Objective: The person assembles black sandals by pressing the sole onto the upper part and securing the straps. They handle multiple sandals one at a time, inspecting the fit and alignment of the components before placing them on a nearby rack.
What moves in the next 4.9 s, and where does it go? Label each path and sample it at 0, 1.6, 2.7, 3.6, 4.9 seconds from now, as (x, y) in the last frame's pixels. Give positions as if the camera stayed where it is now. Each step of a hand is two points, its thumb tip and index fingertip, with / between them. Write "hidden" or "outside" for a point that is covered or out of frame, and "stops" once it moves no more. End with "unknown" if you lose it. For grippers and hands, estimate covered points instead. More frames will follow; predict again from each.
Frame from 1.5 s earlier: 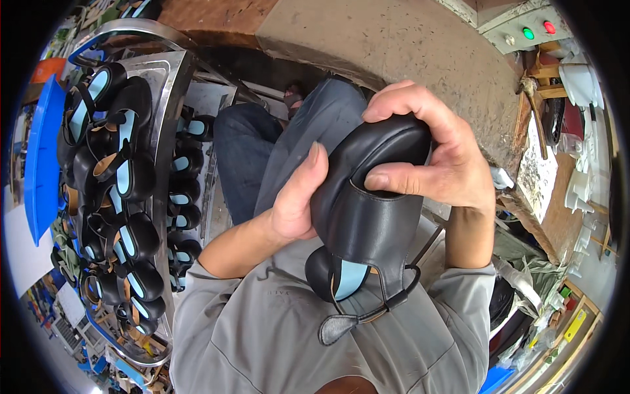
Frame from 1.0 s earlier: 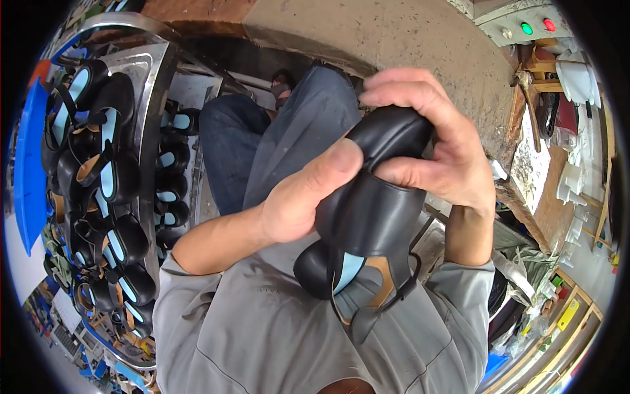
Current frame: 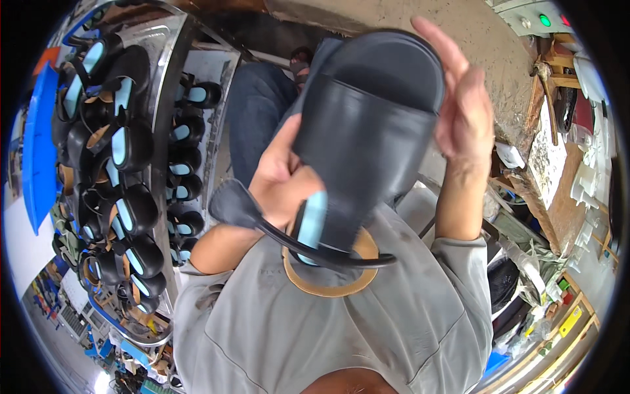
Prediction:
black platform sandal with blue insole: (356, 153) (333, 116) hidden outside outside
left hand: (338, 178)/(339, 120) (134, 262)/outside (288, 91)/(297, 92) outside unknown
right hand: (450, 89)/(410, 34) (394, 217)/(451, 152) unknown

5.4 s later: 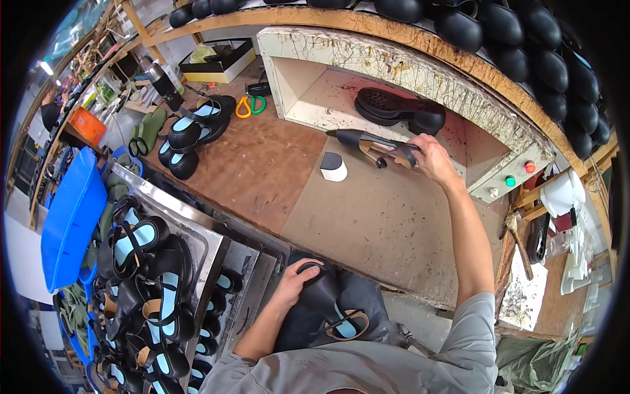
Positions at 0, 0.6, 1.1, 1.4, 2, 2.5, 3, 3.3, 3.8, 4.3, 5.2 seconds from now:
black sandal upper with blue insole: (328, 300) (325, 297) (321, 295) (321, 305) (348, 319) (394, 336) (342, 332) (340, 324) (341, 326) (356, 330) (345, 337)
black sandal upper with blue insole: (376, 148) (371, 161) stops
black platform sole with honeycomb top: (400, 107) (400, 107) (400, 101) (381, 195) (370, 240) (361, 252) (323, 292) (327, 303) (330, 311) (349, 319) (326, 329)
left hand: (319, 270)/(323, 266) (313, 266)/(314, 263) (302, 273)/(315, 261) (295, 267)/(313, 257) (314, 220)/(309, 210) (338, 230)/(333, 201) (320, 305)/(327, 271) (327, 319)/(330, 276) (330, 318)/(334, 280) (342, 326)/(349, 282) (339, 324)/(338, 294)
right hand: (412, 153)/(409, 145) (427, 147)/(437, 133) (423, 115)/(439, 95) (414, 230)/(443, 192) (355, 330)/(343, 319) (401, 345)/(392, 326) (355, 339)/(349, 336) (354, 342)/(351, 338) (356, 346)/(352, 339) (364, 346)/(361, 334) (356, 353)/(350, 335)

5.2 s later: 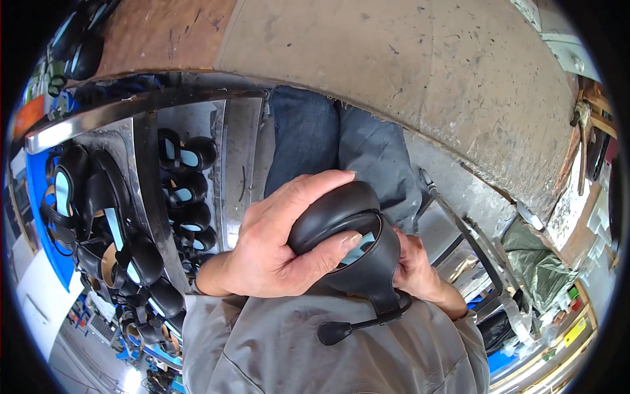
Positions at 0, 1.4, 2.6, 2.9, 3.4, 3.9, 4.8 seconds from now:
black sandal upper with blue insole: (362, 258) (401, 238) (340, 336) (314, 331) (384, 291) (369, 306) (372, 305)
black platform sole with honeycomb top: (332, 212) (362, 186) (325, 268) (294, 244) (339, 198) (315, 253) (319, 263)
left hand: (350, 243)/(346, 175) (363, 282)/(358, 185) (323, 360)/(298, 348) (253, 353)/(232, 335) (259, 198)/(354, 179) (273, 295)/(332, 216) (310, 328)/(338, 219)
right hand: (379, 253)/(370, 225) (398, 243)/(394, 229) (349, 296)/(347, 282) (388, 321)/(383, 293) (372, 304)/(366, 279) (351, 302)/(385, 285) (358, 311)/(384, 277)

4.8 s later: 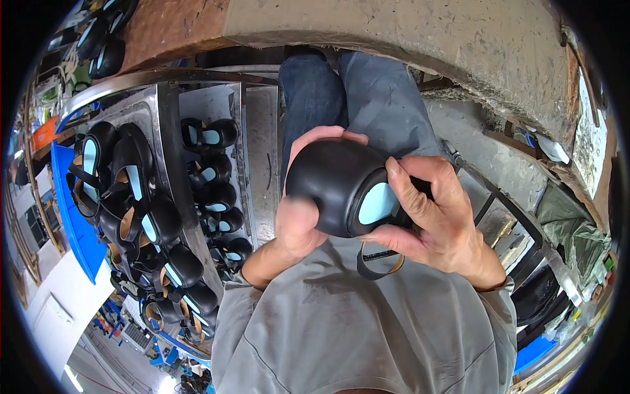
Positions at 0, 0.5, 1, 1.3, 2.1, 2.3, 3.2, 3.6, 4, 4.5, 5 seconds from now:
black sandal upper with blue insole: (386, 209) (382, 209) (371, 262) (370, 261) (311, 265) (326, 267) (388, 301) (381, 311) (389, 316) (374, 337) (292, 265)
black platform sole with honeycomb top: (330, 187) (332, 183) (326, 141) (339, 174) (330, 189) (335, 186) (380, 233) (372, 249) (380, 240) (374, 273) (341, 224)
left hand: (303, 210)/(337, 124) (366, 250)/(320, 123) (337, 251)/(340, 52) (348, 233)/(335, 98) (330, 262)/(308, 176) (340, 257)/(328, 192) (360, 304)/(355, 259) (352, 301)/(342, 272) (357, 298)/(346, 280) (359, 309)/(350, 295) (327, 268)/(331, 227)
right hand: (377, 239)/(388, 161) (374, 235)/(389, 165) (387, 211)/(362, 69) (388, 197)/(373, 108) (371, 223)/(306, 102) (349, 244)/(312, 111) (451, 227)/(406, 92) (453, 293)/(397, 135) (434, 267)/(447, 116) (410, 320)/(446, 204) (372, 239)/(351, 97)

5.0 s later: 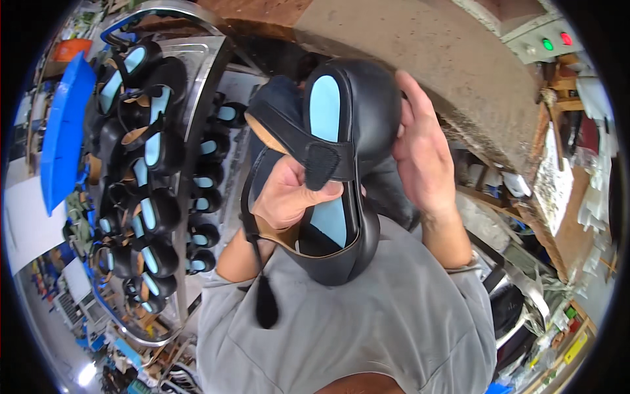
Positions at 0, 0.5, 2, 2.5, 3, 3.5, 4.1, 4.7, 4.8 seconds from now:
black sandal upper with blue insole: (317, 182) (339, 162) (360, 225) (344, 210) (276, 174) (296, 191) (300, 197) (319, 206) (324, 204)
black platform sole with honeycomb top: (370, 148) (385, 126) (347, 171) (318, 157) (318, 190) (323, 174) (334, 170) (347, 173) (349, 169)
left hand: (346, 192)/(352, 164) (361, 178)/(357, 149) (330, 176)/(341, 125) (330, 166)/(340, 107) (239, 95)/(242, 69) (309, 204)/(261, 90) (306, 185)/(267, 84) (303, 178)/(295, 88) (301, 176)/(302, 89)
right hand: (407, 127)/(391, 79) (371, 164)/(345, 131) (413, 139)/(349, 73) (351, 185)/(327, 109) (372, 198)/(353, 177) (332, 193)/(311, 179) (340, 204)/(314, 169) (368, 157)/(326, 141) (369, 166)/(329, 140)

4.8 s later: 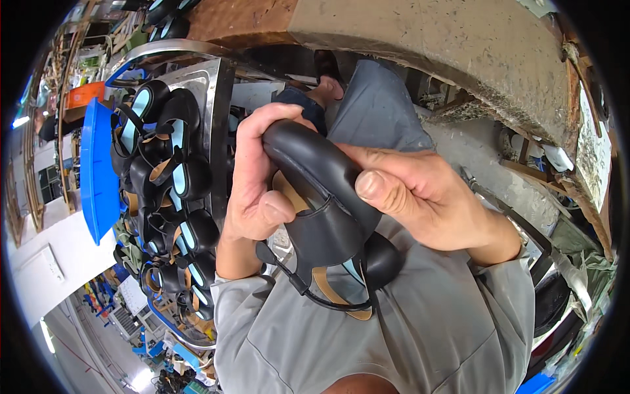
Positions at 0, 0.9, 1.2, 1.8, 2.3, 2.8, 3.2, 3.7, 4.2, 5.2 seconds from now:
black sandal upper with blue insole: (323, 229) (351, 213) (350, 205) (333, 225) (354, 219) (332, 214) (336, 215) (336, 206) (349, 207) (344, 209)
black platform sole with honeycomb top: (346, 187) (365, 162) (360, 155) (346, 178) (360, 163) (346, 170) (347, 168) (341, 159) (355, 155) (351, 165)
left hand: (285, 212)/(290, 105) (366, 218)/(338, 215) (356, 220)/(340, 216) (333, 233)/(317, 227) (358, 227)/(342, 225) (336, 221)/(310, 225) (340, 218)/(315, 221) (333, 213)/(316, 215) (344, 205)/(328, 212) (342, 210)/(318, 215)
right hand: (361, 186)/(327, 155) (401, 200)/(388, 152) (385, 195)/(387, 149) (382, 208)/(364, 173) (393, 199)/(387, 156) (385, 173)/(375, 142) (379, 207)/(368, 157) (371, 196)/(370, 157) (392, 192)/(377, 146) (382, 196)/(378, 156)

